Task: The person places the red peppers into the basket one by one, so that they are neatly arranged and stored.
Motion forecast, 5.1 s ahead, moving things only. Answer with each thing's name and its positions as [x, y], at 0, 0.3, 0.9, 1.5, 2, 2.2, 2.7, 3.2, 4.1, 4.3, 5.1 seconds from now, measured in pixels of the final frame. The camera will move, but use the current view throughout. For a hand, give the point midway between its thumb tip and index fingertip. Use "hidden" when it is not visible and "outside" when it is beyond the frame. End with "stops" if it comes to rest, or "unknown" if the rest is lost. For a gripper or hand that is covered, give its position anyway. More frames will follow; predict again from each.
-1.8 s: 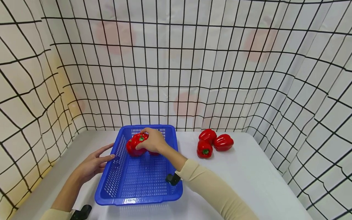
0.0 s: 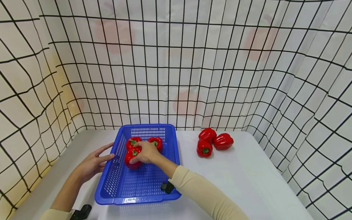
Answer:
right hand: [135, 154] [136, 155] [135, 155] [139, 154] [145, 150] [149, 149] [162, 144] [175, 146] [197, 145] [201, 144] [206, 144]

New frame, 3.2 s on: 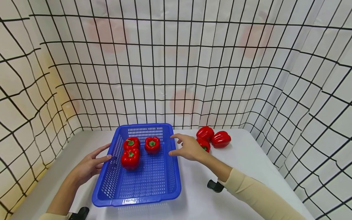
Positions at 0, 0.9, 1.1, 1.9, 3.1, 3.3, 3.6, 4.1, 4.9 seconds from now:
right hand: [173, 145] [195, 144] [198, 143] [204, 142] [201, 146] stops

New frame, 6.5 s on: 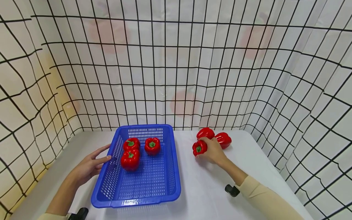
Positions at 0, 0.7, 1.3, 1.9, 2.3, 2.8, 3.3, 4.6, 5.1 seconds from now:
red bell pepper: [200, 148] [193, 138] [184, 134] [172, 134] [165, 139] [161, 145] [159, 148] [158, 152] [158, 156]
right hand: [201, 148] [193, 137] [185, 132] [174, 133] [168, 137] [163, 144] [160, 144] [159, 150] [159, 153]

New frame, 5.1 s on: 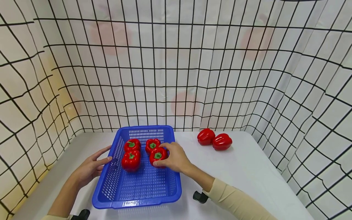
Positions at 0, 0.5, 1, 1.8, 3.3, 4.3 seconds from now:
red bell pepper: [158, 157] [155, 157] [152, 158] [152, 161] stops
right hand: [159, 154] [156, 155] [153, 155] [153, 159] [154, 159] [164, 147]

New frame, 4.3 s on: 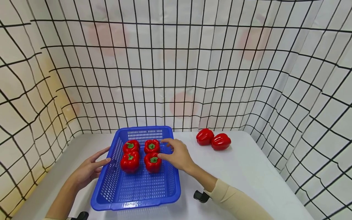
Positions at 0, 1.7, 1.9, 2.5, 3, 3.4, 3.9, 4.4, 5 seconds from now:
red bell pepper: [221, 142] [221, 142] [221, 142] [221, 142] [221, 142] [221, 142] [220, 143] [217, 145] [214, 146]
right hand: [163, 147] [228, 130] [229, 131] [229, 134] [230, 135] [231, 136] [227, 137] [221, 140] [217, 144]

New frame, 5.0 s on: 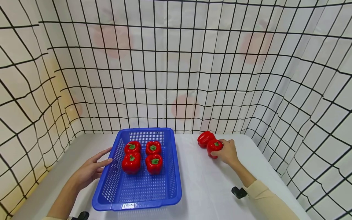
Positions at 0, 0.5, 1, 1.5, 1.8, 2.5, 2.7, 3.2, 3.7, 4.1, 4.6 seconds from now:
red bell pepper: [215, 149] [215, 148] [210, 144] [202, 138] [194, 136] [170, 139] [161, 143] [144, 156] [134, 166] [128, 172] [125, 176]
right hand: [218, 146] [217, 146] [214, 142] [204, 137] [196, 134] [173, 137] [164, 142] [146, 154] [136, 164] [130, 169] [127, 174]

